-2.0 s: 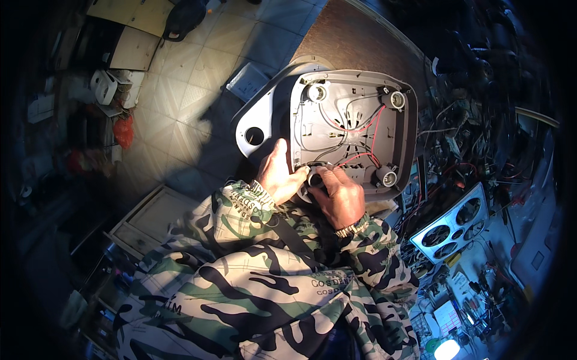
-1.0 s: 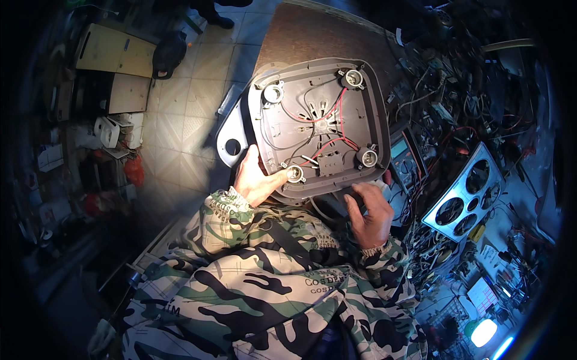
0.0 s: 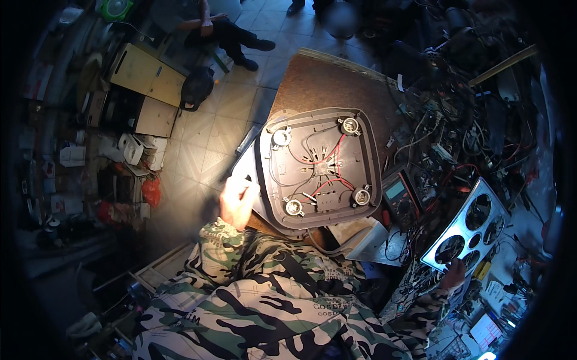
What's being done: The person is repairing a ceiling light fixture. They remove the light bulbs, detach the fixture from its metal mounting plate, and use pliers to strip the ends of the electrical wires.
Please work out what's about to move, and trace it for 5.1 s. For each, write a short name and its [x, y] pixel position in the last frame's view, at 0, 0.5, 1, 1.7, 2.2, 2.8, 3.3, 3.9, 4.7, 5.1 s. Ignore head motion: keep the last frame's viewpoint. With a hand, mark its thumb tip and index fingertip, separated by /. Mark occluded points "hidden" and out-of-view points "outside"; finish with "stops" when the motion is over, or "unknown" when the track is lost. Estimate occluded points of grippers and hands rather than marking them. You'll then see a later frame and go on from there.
left hand: [255, 188]/[249, 177] [293, 194]/[293, 180] [277, 198]/[271, 176] [327, 188]/[325, 181] [321, 182]/[320, 173] [290, 231]/[301, 227] [315, 224]/[324, 210] [319, 221]/[327, 205] [324, 219]/[332, 204] [324, 222]/[332, 207]
right hand: [456, 259]/[456, 258] [435, 258]/[431, 258] [366, 209]/[370, 201] [368, 201]/[378, 189] [364, 201]/[376, 189] [330, 232]/[329, 222] [326, 237]/[321, 221] [326, 237]/[321, 222] [325, 242]/[321, 225] [338, 236]/[330, 218]

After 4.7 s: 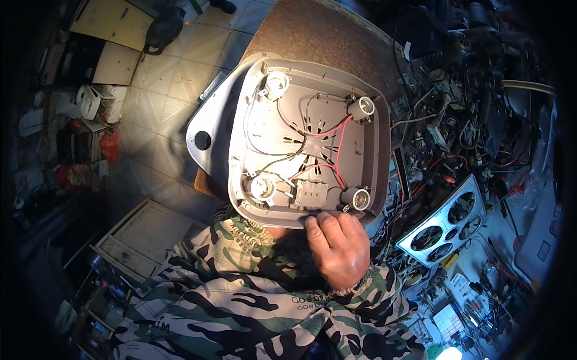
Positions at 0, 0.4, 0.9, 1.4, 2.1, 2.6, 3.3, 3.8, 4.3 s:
square plastic light fixture housing with four sockets: [310, 144] [311, 140] [342, 127] [383, 124] [315, 144] [297, 155] [296, 155] [295, 158] [294, 160]
left hand: [309, 201]/[321, 184] [309, 205]/[322, 189] [312, 204]/[316, 182] [325, 152]/[327, 123] [295, 205]/[310, 188] unknown
right hand: [315, 237]/[312, 218] [333, 234]/[327, 213] [377, 175]/[372, 165] [432, 162]/[426, 149] [322, 232]/[317, 220] [295, 245]/[293, 226] [298, 246]/[293, 225] [289, 249]/[286, 229] [290, 249]/[286, 232]

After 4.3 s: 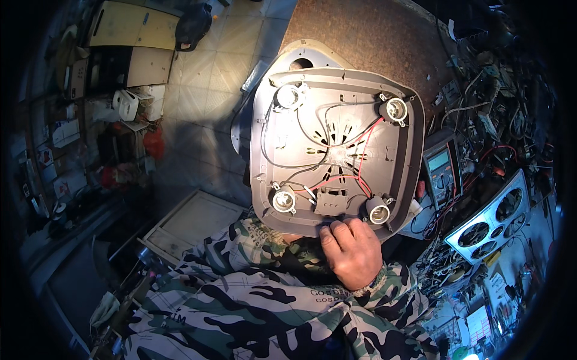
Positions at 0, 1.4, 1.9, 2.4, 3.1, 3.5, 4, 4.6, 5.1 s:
square plastic light fixture housing with four sockets: [336, 153] [340, 151] [340, 151] [341, 151] [342, 151] [341, 148] [335, 149] [341, 162] [324, 139]
grey metal mounting plate: hidden [261, 108] [253, 110] [248, 109] [261, 96] stops
right hand: [330, 247]/[327, 229] [335, 243]/[332, 226] [341, 242]/[338, 226] [338, 239]/[339, 225] [339, 238]/[340, 227] [344, 238]/[346, 226] [392, 236]/[400, 233] [444, 246]/[436, 241] [455, 243]/[445, 242]

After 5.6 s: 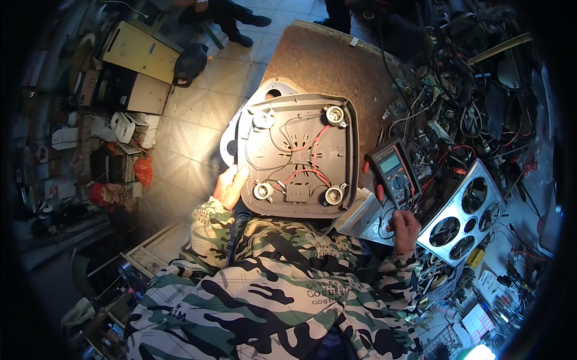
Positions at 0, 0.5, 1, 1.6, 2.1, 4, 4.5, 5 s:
square plastic light fixture housing with four sockets: [298, 156] [303, 157] [305, 152] [304, 153] [304, 153] [305, 153] [299, 151] [295, 144]
left hand: [245, 169]/[249, 168] [247, 172]/[249, 171] [252, 172]/[247, 175] [290, 154]/[285, 140] [307, 148]/[307, 136] [258, 165]/[251, 148] [252, 163]/[244, 145] [246, 170]/[232, 152]
right hand: [397, 211]/[393, 215] [348, 174]/[358, 170] [357, 164]/[357, 164] [353, 163]/[354, 164] [352, 164]/[353, 165] [405, 185]/[400, 180] [426, 258]/[415, 257] [430, 250]/[419, 246]

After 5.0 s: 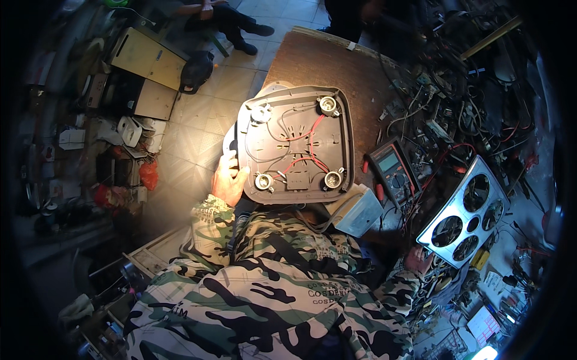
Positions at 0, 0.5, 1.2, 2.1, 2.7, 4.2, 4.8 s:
square plastic light fixture housing with four sockets: [296, 145] [301, 146] [298, 148] [303, 149] [302, 149] [304, 154] [302, 146]
shiny cover panel with round holes: [466, 215] [468, 218] [471, 219] [467, 221] [463, 214] [455, 209] [455, 209]
left hand: [247, 169]/[234, 152] [246, 171]/[233, 156] [243, 168]/[233, 152] [251, 171]/[245, 155] [244, 179]/[234, 165] [251, 161]/[252, 161] [241, 159]/[245, 151]
right hand: [433, 253]/[422, 249] [438, 247]/[430, 245] [440, 247]/[433, 246] [434, 261]/[430, 262] [435, 262]/[431, 263] [322, 223]/[333, 214] [319, 218]/[326, 208]

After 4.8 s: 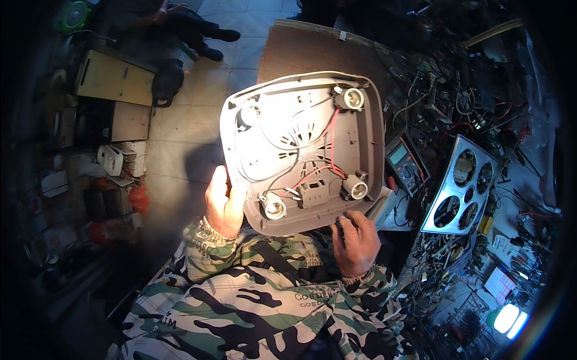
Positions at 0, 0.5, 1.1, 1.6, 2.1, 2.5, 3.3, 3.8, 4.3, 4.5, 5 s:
square plastic light fixture housing with four sockets: [303, 151] [313, 148] [326, 151] [328, 150] [328, 154] [323, 150] [297, 128] [263, 132] [236, 134] [242, 133] [244, 142]
left hand: [239, 179]/[241, 168] [230, 176]/[233, 159] [244, 182]/[244, 167] [241, 186]/[240, 166] [246, 186]/[247, 167] [237, 177]/[240, 158] [218, 158]/[238, 158] [243, 173]/[258, 175] [262, 191]/[275, 193] [258, 196]/[270, 197] [258, 200]/[269, 200]
right hand: [335, 226]/[342, 216] [327, 232]/[333, 223] [299, 198]/[297, 188] [298, 208]/[297, 199] [297, 207]/[295, 199] [318, 209]/[318, 196] [323, 207]/[343, 186] [296, 212]/[297, 192] [288, 218]/[283, 199] [280, 233]/[286, 213] [273, 251]/[271, 229]

